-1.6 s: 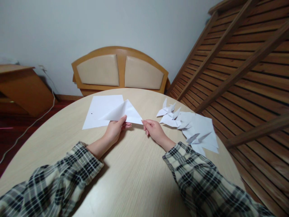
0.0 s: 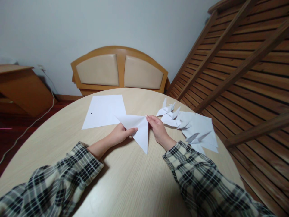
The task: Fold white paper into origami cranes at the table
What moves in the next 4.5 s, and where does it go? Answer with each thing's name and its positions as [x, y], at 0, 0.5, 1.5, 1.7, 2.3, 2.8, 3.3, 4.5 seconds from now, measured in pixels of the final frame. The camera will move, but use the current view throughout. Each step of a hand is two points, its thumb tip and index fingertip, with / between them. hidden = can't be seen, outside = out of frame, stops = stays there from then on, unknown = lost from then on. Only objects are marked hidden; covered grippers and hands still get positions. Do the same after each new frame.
partly folded white origami paper: [137, 127] [138, 127] [137, 125] [137, 124] [135, 119] [135, 119] [134, 115] [134, 120]
left hand: [137, 129]/[137, 127] [138, 128]/[139, 130] [137, 127]/[133, 132] [137, 124]/[133, 131] [134, 119]/[131, 126] [135, 121]/[133, 130] [134, 121]/[132, 130] [136, 124]/[135, 123]
right hand: [145, 116]/[146, 122] [145, 116]/[148, 124] [146, 116]/[145, 123] [147, 115]/[146, 122] [142, 118]/[144, 128] [143, 118]/[145, 127] [142, 119]/[144, 127] [138, 125]/[140, 123]

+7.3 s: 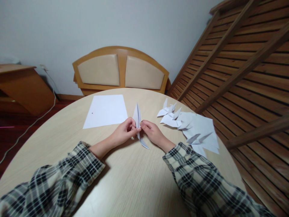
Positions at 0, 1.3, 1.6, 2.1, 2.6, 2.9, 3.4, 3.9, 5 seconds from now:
partly folded white origami paper: [138, 123] [139, 126] [140, 126] [145, 116] [136, 126] [138, 130] [140, 136] [138, 129] [136, 133]
left hand: [140, 129]/[134, 128] [137, 133]/[132, 136] [137, 133]/[133, 136] [140, 128]/[136, 130] [128, 113]/[135, 123] [131, 114]/[137, 125] [133, 117]/[133, 129] [129, 112]/[130, 124] [132, 118]/[130, 124]
right hand: [140, 123]/[140, 131] [139, 133]/[135, 119] [140, 129]/[136, 117] [147, 123]/[144, 118] [143, 128]/[137, 123] [142, 129]/[140, 126] [144, 128]/[144, 122] stops

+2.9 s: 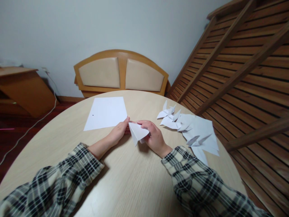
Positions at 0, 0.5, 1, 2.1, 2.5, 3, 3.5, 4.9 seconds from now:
partly folded white origami paper: [138, 132] [140, 138] [138, 131] [136, 135] [135, 135] [138, 133] stops
left hand: [131, 116]/[137, 127] [133, 119]/[133, 131] [129, 114]/[130, 126] [132, 120]/[130, 126] [132, 120]/[131, 126] [137, 124]/[135, 124] [134, 122]/[133, 122] [131, 120]/[132, 126]
right hand: [142, 131]/[139, 128] [144, 130]/[144, 124] [145, 128]/[144, 125] [145, 129]/[144, 126] [147, 129]/[143, 125] [148, 126]/[145, 123] [145, 120]/[143, 119] [144, 122]/[145, 125]

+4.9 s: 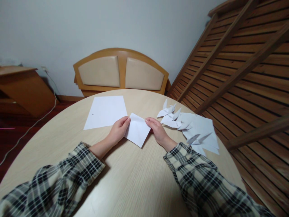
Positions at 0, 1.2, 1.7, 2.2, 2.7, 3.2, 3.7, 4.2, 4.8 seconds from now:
partly folded white origami paper: [137, 130] [140, 145] [142, 135] [142, 134] [142, 135] [142, 135] [141, 134] [139, 130] [139, 129]
left hand: [131, 119]/[132, 124] [140, 129]/[135, 136] [135, 123]/[133, 129] [131, 117]/[131, 127] [135, 122]/[132, 129] [136, 125]/[133, 128] [135, 123]/[132, 127] [132, 120]/[130, 124] [131, 118]/[127, 126]

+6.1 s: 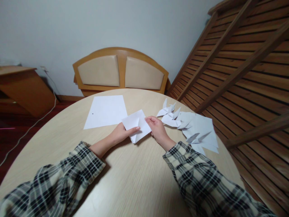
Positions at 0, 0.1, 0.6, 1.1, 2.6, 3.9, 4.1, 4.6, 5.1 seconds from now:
partly folded white origami paper: [137, 126] [136, 126] [134, 119] [137, 116] [140, 113] [134, 119] stops
left hand: [139, 127]/[137, 125] [139, 129]/[138, 124] [137, 124]/[135, 123] [138, 128]/[137, 128] [135, 121]/[131, 128] [134, 121]/[135, 122] stops
right hand: [145, 117]/[145, 123] [145, 117]/[145, 123] [145, 117]/[145, 123] [148, 116]/[147, 122] [149, 115]/[148, 121] [146, 116]/[147, 123] [146, 117]/[145, 123] [145, 118]/[145, 123] [145, 123]/[144, 112]

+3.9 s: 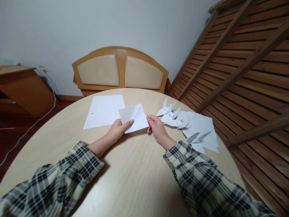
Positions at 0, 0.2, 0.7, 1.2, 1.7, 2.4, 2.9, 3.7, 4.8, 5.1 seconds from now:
partly folded white origami paper: [134, 118] [134, 118] [133, 118] [133, 118] [133, 118] [134, 119] [134, 118] [138, 120] [140, 119] [140, 119]
left hand: [134, 121]/[134, 121] [134, 120]/[135, 121] [133, 120]/[134, 121] [133, 119]/[135, 119] [132, 118]/[133, 117] [133, 119]/[133, 119] [132, 118]/[133, 118] [137, 126]/[136, 123] [138, 138]/[141, 126] [138, 134]/[140, 127]
right hand: [146, 115]/[147, 123] [145, 117]/[145, 122] [145, 117]/[145, 122] [145, 122]/[143, 111] [145, 124]/[141, 121] [147, 122]/[143, 121] [145, 123]/[142, 120] [146, 118]/[147, 120] [149, 115]/[149, 117] [149, 115]/[149, 117]

